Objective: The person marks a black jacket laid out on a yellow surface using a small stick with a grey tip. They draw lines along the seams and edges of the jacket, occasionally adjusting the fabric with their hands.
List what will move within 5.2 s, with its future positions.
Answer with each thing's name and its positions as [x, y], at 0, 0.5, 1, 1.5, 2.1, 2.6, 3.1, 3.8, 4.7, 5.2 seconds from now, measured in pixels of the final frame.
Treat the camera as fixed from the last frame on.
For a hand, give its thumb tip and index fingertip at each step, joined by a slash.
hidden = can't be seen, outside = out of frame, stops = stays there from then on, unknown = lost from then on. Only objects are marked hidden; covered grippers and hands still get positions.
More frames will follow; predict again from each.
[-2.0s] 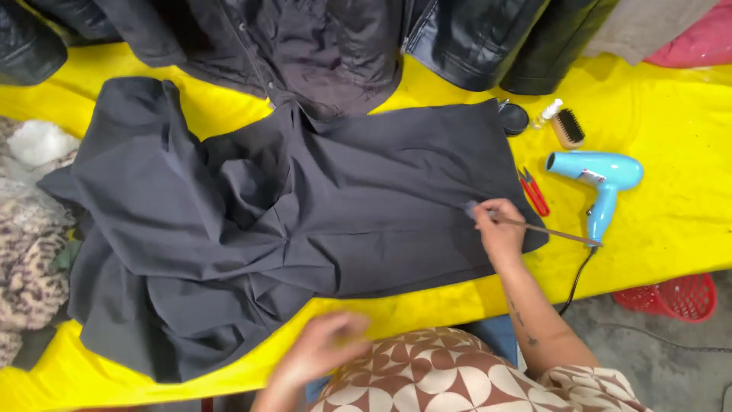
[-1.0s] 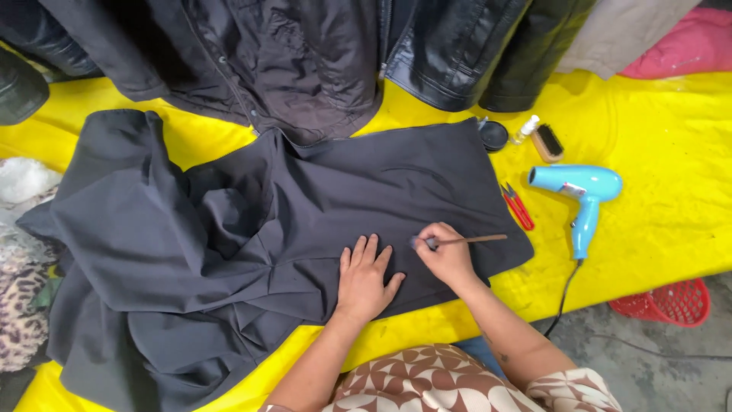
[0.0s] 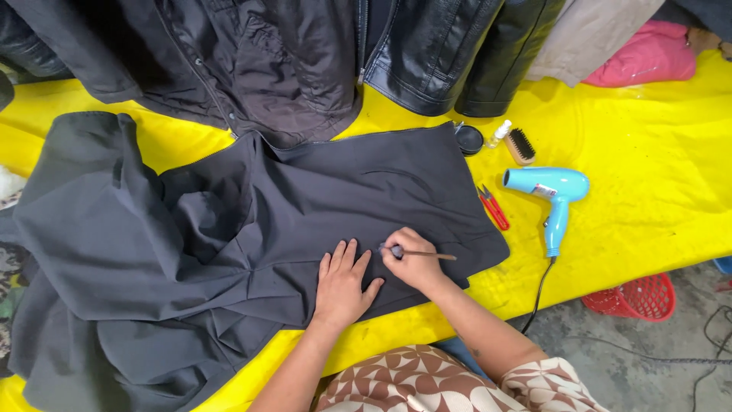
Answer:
thin brown stick with grey tip: [419, 253] [417, 246] [418, 243] [425, 257] [435, 251] [436, 254] [412, 253] [415, 253] [414, 258] [418, 252]
black zippered fabric jacket: [252, 254] [252, 254] [252, 254] [252, 254] [235, 252] [238, 255] [234, 263] stops
left hand: [380, 281]/[368, 254] [379, 281]/[367, 254] [365, 279]/[353, 256] [278, 289]/[253, 269] [217, 259]/[173, 249] [164, 272]/[161, 254] [203, 270]/[196, 266] [369, 267]/[366, 259] [369, 268]/[373, 260] [366, 268]/[374, 261]

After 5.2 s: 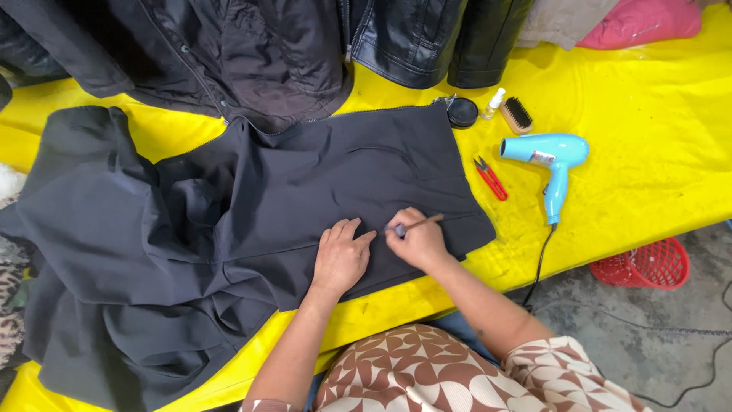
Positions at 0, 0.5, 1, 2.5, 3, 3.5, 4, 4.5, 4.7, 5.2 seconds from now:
thin brown stick with grey tip: [415, 224] [433, 213] [435, 218] [425, 223] [408, 225] [419, 229] [420, 223] [416, 222] [425, 218] [425, 228]
left hand: [364, 243]/[372, 235] [364, 244]/[372, 235] [364, 243]/[372, 236] [364, 242]/[370, 235] [371, 241]/[369, 232] [371, 240]/[369, 229] [371, 243]/[368, 232] [368, 244]/[363, 232] [367, 244]/[359, 229] [367, 246]/[357, 226]
right hand: [388, 231]/[393, 227] [405, 220]/[408, 217] [398, 225]/[402, 221] [393, 223]/[394, 221] [382, 224]/[384, 224] [381, 221]/[382, 219] [380, 226]/[382, 224] [379, 230]/[380, 226] [383, 221]/[385, 218] [385, 224]/[385, 225]

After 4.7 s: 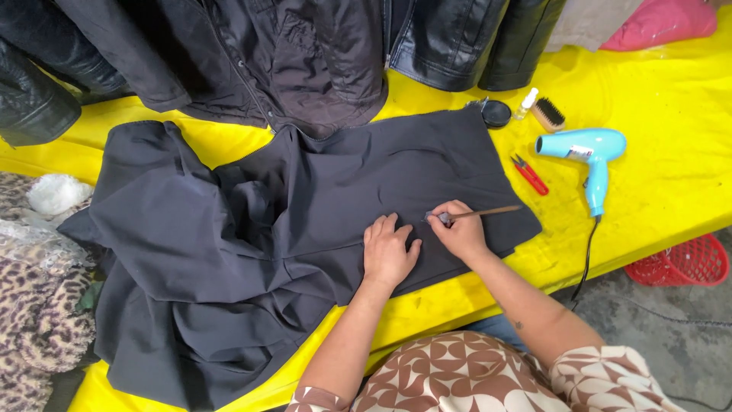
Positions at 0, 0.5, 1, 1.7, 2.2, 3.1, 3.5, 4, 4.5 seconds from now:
thin brown stick with grey tip: [474, 214] [474, 224] [462, 227] [471, 219] [473, 223] [495, 219] [492, 216] [495, 218] [496, 211]
left hand: [417, 241]/[407, 228] [417, 243]/[405, 225] [416, 243]/[405, 225] [416, 243]/[406, 225] [420, 240]/[409, 223] [392, 234]/[384, 222] [321, 243]/[302, 226] [324, 240]/[307, 227] [317, 240]/[300, 228]
right hand: [431, 218]/[433, 216] [433, 222]/[432, 222] [430, 223]/[430, 224] [432, 219]/[435, 217] [434, 222]/[437, 220] [448, 222]/[450, 219] [447, 213]/[450, 210] [448, 214]/[453, 210] [453, 214]/[458, 207]

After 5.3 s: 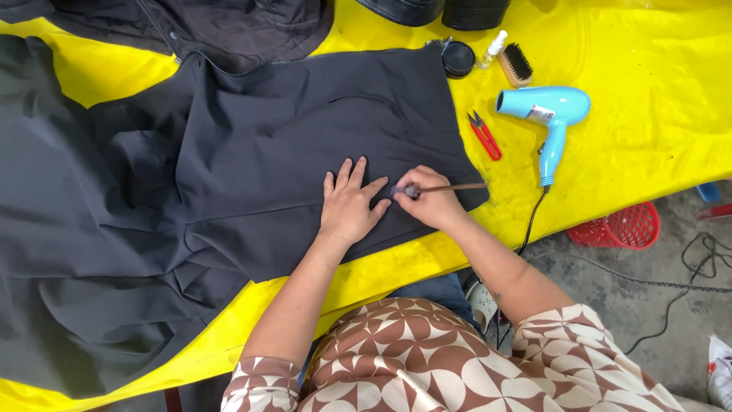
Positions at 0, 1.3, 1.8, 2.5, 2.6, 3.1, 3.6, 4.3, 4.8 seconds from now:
thin brown stick with grey tip: [439, 189] [442, 191] [456, 171] [450, 191] [440, 203] [441, 186] [439, 179] [445, 179] [445, 169]
left hand: [388, 202]/[385, 181] [387, 205]/[381, 179] [386, 203]/[380, 177] [386, 203]/[379, 178] [385, 204]/[379, 179] [384, 204]/[378, 180] [385, 204]/[378, 179] [373, 209]/[362, 185] [256, 207]/[224, 189]
right hand: [401, 191]/[401, 182] [403, 192]/[406, 187] [419, 175]/[422, 171] [405, 188]/[409, 181] [401, 193]/[405, 186] [400, 184]/[403, 179] [399, 185]/[400, 180] [398, 181]/[401, 176] [412, 178]/[415, 167]

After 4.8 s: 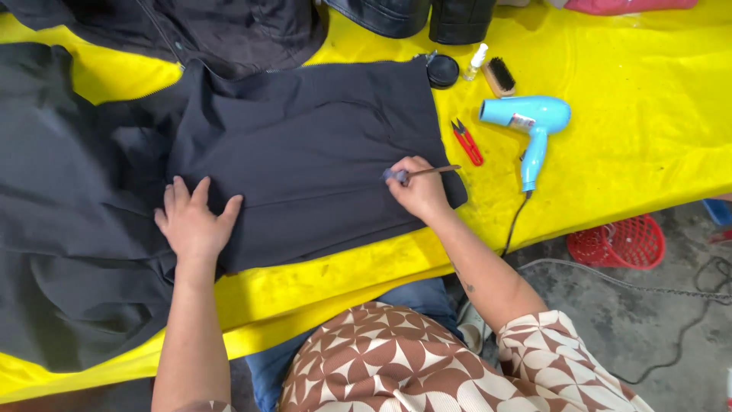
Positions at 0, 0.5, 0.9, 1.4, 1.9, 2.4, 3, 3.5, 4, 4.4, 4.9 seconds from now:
thin brown stick with grey tip: [422, 173] [414, 182] [408, 185] [382, 189] [400, 178] [396, 187] [402, 178] [415, 175] [414, 180] [414, 175] [419, 177]
black zippered fabric jacket: [189, 192] [180, 193] [178, 192] [157, 187] stops
left hand: [240, 202]/[211, 184] [175, 189]/[152, 191] [138, 192]/[130, 197] [209, 171]/[195, 154] [358, 200]/[356, 178] [359, 200]/[355, 176] [359, 200]/[359, 181] stops
right hand: [391, 181]/[394, 170] [378, 184]/[382, 180] [368, 196]/[373, 191] [347, 197]/[350, 189] [364, 190]/[363, 178] [362, 189]/[362, 182] [369, 183]/[368, 178] [373, 186]/[370, 179] [376, 191]/[374, 187] [374, 189]/[373, 184] [378, 187]/[380, 184]

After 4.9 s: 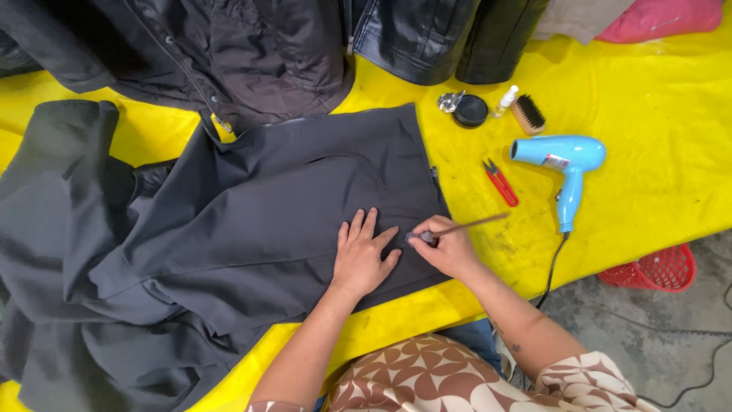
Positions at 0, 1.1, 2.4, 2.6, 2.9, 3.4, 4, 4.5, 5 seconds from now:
thin brown stick with grey tip: [456, 228] [455, 237] [447, 219] [454, 224] [445, 222] [444, 221] [444, 227] [440, 229] [440, 231]
left hand: [398, 252]/[396, 230] [418, 257]/[413, 228] [419, 261]/[413, 244] [416, 261]/[411, 244] [416, 261]/[410, 245] [416, 262]/[408, 250] stops

